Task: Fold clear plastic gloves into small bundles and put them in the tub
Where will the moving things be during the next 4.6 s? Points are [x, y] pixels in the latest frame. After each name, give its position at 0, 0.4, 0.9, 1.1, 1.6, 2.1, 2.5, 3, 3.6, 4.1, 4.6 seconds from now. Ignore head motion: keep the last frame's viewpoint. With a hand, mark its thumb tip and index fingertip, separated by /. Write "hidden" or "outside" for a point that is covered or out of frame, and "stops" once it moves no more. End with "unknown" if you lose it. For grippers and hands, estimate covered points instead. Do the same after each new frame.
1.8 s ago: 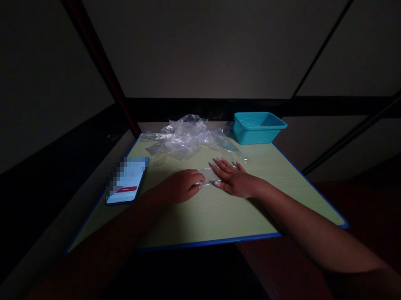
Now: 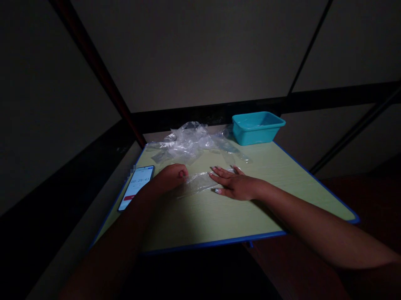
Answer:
left hand: [184, 179]/[185, 179] [183, 180]/[183, 179] [187, 186]/[188, 187] [191, 180]/[187, 186] [189, 183]/[195, 181] [189, 185]/[197, 168] [190, 188]/[193, 179] [193, 191]/[192, 179] [189, 183]/[194, 176] [188, 184]/[197, 176] [194, 178]/[199, 169]

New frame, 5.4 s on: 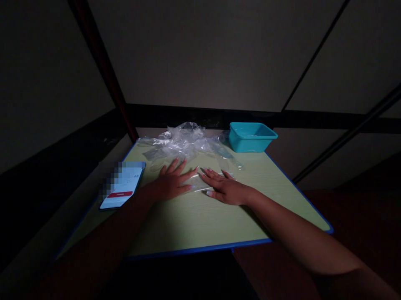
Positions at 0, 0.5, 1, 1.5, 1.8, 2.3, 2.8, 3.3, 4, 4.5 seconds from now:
clear plastic glove: [198, 182] [199, 183] [202, 181] [205, 181] [207, 181] [208, 183] [210, 182] [212, 182] stops
right hand: [207, 194]/[200, 174] [209, 192]/[201, 174] [215, 177]/[210, 166] [218, 175]/[222, 172] [218, 175]/[223, 174] [220, 172]/[230, 176] [221, 167]/[229, 174] [223, 169]/[229, 173] [226, 162]/[232, 170] [225, 163]/[232, 172]

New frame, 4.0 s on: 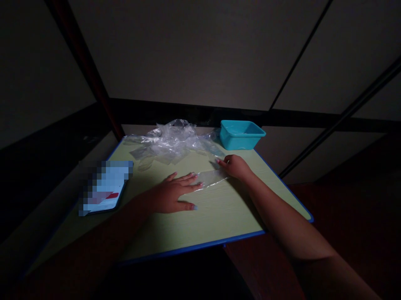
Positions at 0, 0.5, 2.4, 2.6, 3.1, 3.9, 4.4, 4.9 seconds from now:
clear plastic glove: [206, 179] [206, 180] [204, 174] [203, 174] [202, 175] [202, 177] [200, 176] [197, 181]
left hand: [194, 208]/[203, 185] [193, 201]/[201, 185] [196, 202]/[203, 186] [196, 201]/[203, 183] [190, 193]/[189, 169] [193, 206]/[198, 177] [194, 204]/[198, 177] [195, 206]/[198, 182]
right hand: [217, 160]/[224, 167] [217, 161]/[224, 170] [199, 176]/[200, 163] [202, 174]/[203, 159] [207, 170]/[206, 159] [205, 176]/[205, 160] [202, 177]/[201, 163] [209, 181]/[199, 162]

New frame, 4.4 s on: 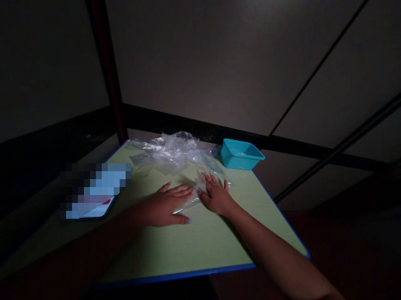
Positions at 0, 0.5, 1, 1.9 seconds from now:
clear plastic glove: [197, 192] [194, 196] [190, 198] [185, 201]
left hand: [188, 222]/[195, 193] [188, 224]/[195, 198] [187, 224]/[195, 194] [182, 196]/[191, 192]
right hand: [199, 193]/[200, 178] [205, 198]/[198, 177] [202, 200]/[197, 175] [197, 199]/[191, 179]

